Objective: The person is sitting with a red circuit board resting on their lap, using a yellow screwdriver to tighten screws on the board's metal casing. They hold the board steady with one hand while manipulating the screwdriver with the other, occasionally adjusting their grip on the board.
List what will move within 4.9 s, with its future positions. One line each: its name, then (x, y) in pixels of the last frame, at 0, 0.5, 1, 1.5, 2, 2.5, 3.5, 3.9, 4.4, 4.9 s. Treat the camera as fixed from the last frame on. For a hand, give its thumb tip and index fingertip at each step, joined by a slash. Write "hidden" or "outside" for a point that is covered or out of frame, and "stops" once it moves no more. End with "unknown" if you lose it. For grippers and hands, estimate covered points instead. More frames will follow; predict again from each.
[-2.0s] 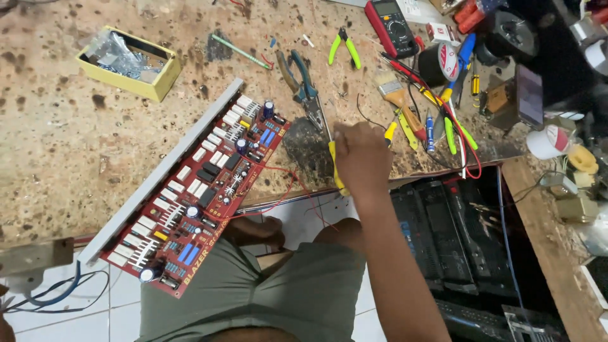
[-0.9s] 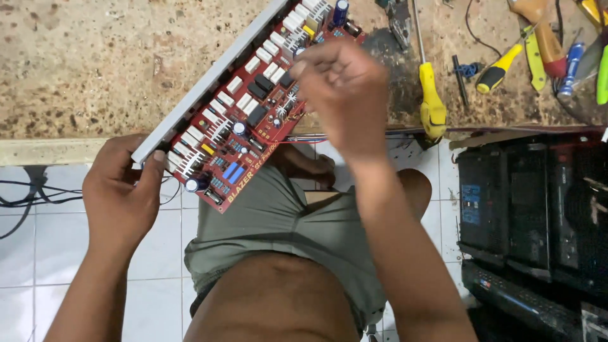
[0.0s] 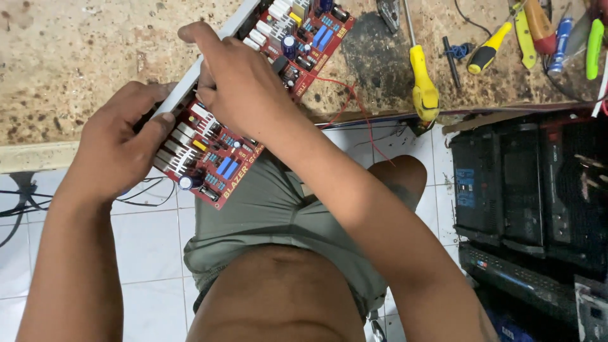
long yellow-handled screwdriver: (416, 50) (416, 50) (416, 50) (416, 50) (439, 46) (375, 166) (317, 169) (305, 160) stops
left hand: (162, 118)/(181, 95) (162, 117)/(183, 99) (164, 117)/(182, 105) (183, 107)/(177, 97) (191, 107)/(175, 97) (189, 106)/(182, 96) (190, 106)/(178, 102) (186, 105)/(177, 98) stops
right hand: (217, 89)/(185, 41) (209, 83)/(183, 73) (205, 76)/(193, 77) (304, 74)/(291, 71) (439, 93)/(456, 63) (396, 202)/(403, 184) (346, 203)/(345, 182) (336, 188)/(333, 171) (331, 185)/(328, 169) (334, 182)/(331, 166)

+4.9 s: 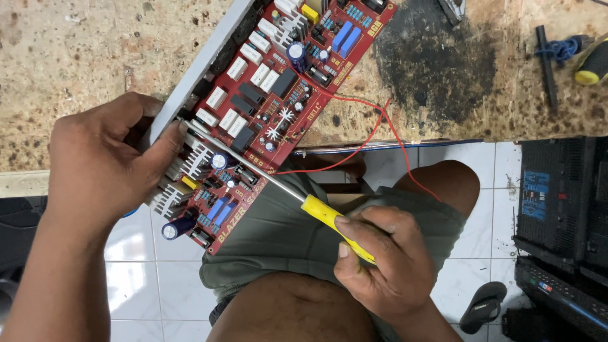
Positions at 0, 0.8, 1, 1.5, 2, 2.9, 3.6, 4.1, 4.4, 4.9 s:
red circuit board with aluminium bar: (255, 101) (255, 101) (255, 102) (260, 101) (261, 96) (256, 96) (241, 105) (241, 105) (247, 103) (233, 95)
long yellow-handled screwdriver: (310, 204) (306, 203) (304, 202) (309, 204) (312, 196) (311, 196) (392, 264) (315, 280) (361, 260) (373, 256)
small metal screw: hidden hidden hidden hidden hidden hidden hidden (277, 330) (309, 292) (328, 275)
left hand: (173, 130)/(167, 123) (176, 132)/(170, 128) (169, 137)/(163, 130) (169, 131)/(162, 118) (174, 127)/(152, 130) (164, 121)/(181, 112) (238, 245)/(249, 210) outside/(289, 275) (187, 165)/(145, 118) (149, 129)/(152, 138)
right hand: (347, 241)/(344, 222) (349, 245)/(346, 234) (373, 244)/(362, 216) (340, 239)/(345, 205) (335, 222)/(323, 204) (331, 222)/(329, 193) (349, 276)/(346, 263) (283, 329)/(285, 308) (321, 288)/(318, 281) (340, 273)/(336, 276)

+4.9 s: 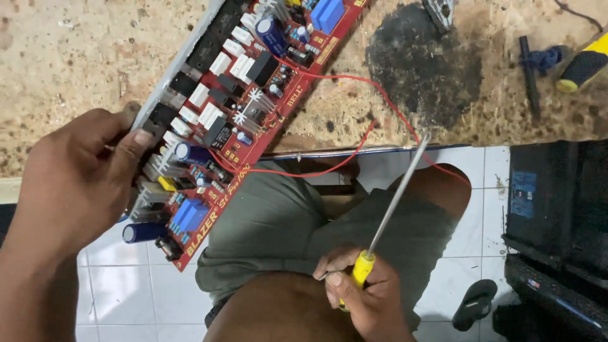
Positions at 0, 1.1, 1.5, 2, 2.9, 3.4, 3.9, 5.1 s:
red circuit board with aluminium bar: (228, 100) (234, 97) (249, 100) (247, 101) (242, 106) (246, 104) stops
long yellow-handled screwdriver: (367, 257) (331, 184) (326, 164) (198, 77) (382, 183) (254, 265) (250, 257) (251, 252)
small metal screw: (323, 276) (269, 197) (244, 180) hidden hidden hidden hidden hidden
left hand: (144, 134)/(146, 142) (147, 134)/(152, 134) (153, 139)/(150, 128) (150, 155)/(146, 128) (122, 151)/(127, 145) (125, 153)/(134, 152) (125, 152)/(134, 152) (132, 152)/(135, 165)
right hand: (335, 275)/(331, 277) (277, 196)/(271, 186) (250, 184)/(250, 171) (210, 107)/(218, 77) (384, 222)/(386, 164) (276, 293)/(257, 259) (275, 286)/(254, 252) (256, 272)/(244, 242)

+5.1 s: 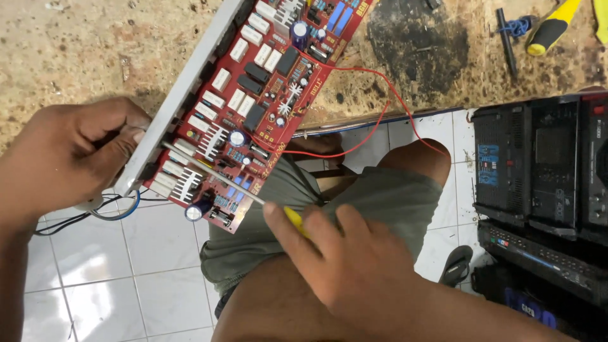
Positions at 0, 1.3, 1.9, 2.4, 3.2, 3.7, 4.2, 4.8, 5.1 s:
red circuit board with aluminium bar: (258, 82) (248, 80) (249, 78) (228, 80) (242, 84) (251, 86) (254, 84) (262, 84) (265, 85)
long yellow-handled screwdriver: (285, 213) (318, 223) (452, 54) (401, 54) (270, 53) (202, 63) (210, 70) (186, 74) (194, 74)
left hand: (144, 134)/(149, 147) (135, 130)/(150, 147) (136, 117)/(144, 133) (158, 128)/(140, 130) (171, 129)/(168, 112) (171, 134)/(179, 116) (170, 131)/(170, 132) (173, 135)/(178, 120) (176, 139)/(181, 130)
right hand: (291, 232)/(279, 204) (323, 235)/(320, 207) (431, 48)/(443, 40) unknown

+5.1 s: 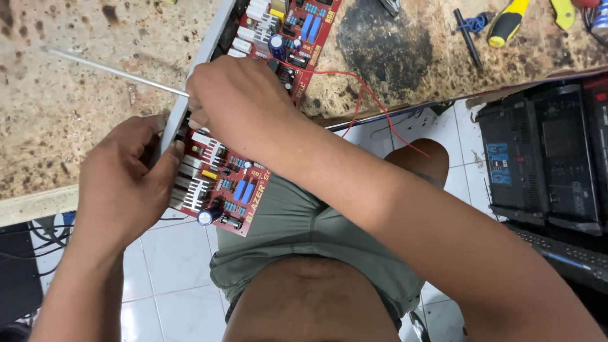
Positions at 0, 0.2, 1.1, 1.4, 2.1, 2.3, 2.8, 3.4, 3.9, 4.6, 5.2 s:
red circuit board with aluminium bar: (247, 99) (245, 94) (235, 93) (236, 83) (236, 84) (235, 81) (235, 81) (237, 81) (236, 81) (231, 76) (220, 92)
long yellow-handled screwdriver: (184, 94) (185, 94) (330, 301) (351, 213) (305, 153) (303, 150) (304, 145) (310, 138) (294, 149) (305, 130) (300, 138)
left hand: (172, 150)/(176, 143) (171, 151)/(178, 134) (166, 154)/(158, 136) (168, 135)/(160, 124) (171, 121)/(161, 117) (171, 122)/(163, 120) (170, 121)/(163, 116) (171, 118)/(164, 114) (169, 115)/(165, 117) (167, 126)/(166, 128) outside
right hand: (210, 114)/(221, 123) (209, 110)/(221, 123) (263, 263)/(251, 266) (355, 234)/(352, 196) (318, 163)/(305, 143) (318, 159)/(304, 142) (323, 145)/(302, 136) (327, 150)/(320, 127) (304, 158)/(301, 150) (316, 140)/(317, 123) (302, 139)/(301, 129)

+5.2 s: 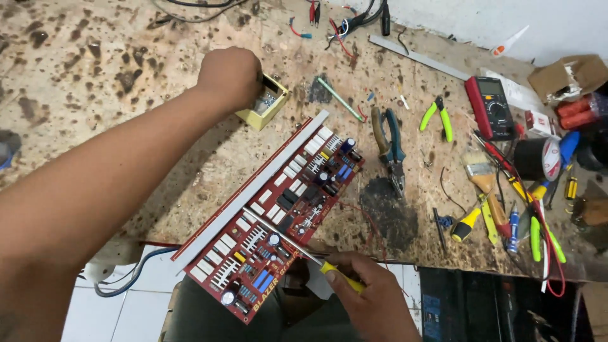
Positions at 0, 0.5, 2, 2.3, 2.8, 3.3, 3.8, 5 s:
long yellow-handled screwdriver: (325, 267) (324, 267) (321, 273) (317, 277) (324, 277) (326, 280) (319, 287) (319, 306)
left hand: (249, 88)/(245, 95) (241, 86)/(243, 97) (225, 209)/(228, 197) (226, 206)/(231, 192) (224, 208)/(232, 194) (224, 207)/(231, 194) (227, 207)/(229, 194) (219, 205)/(236, 191)
right hand: (329, 271)/(325, 259) (328, 274)/(324, 259) (323, 276)/(320, 261) (323, 282)/(318, 268) (329, 292)/(335, 272) (369, 297)/(370, 285) (357, 321)/(369, 306) outside/(364, 323)

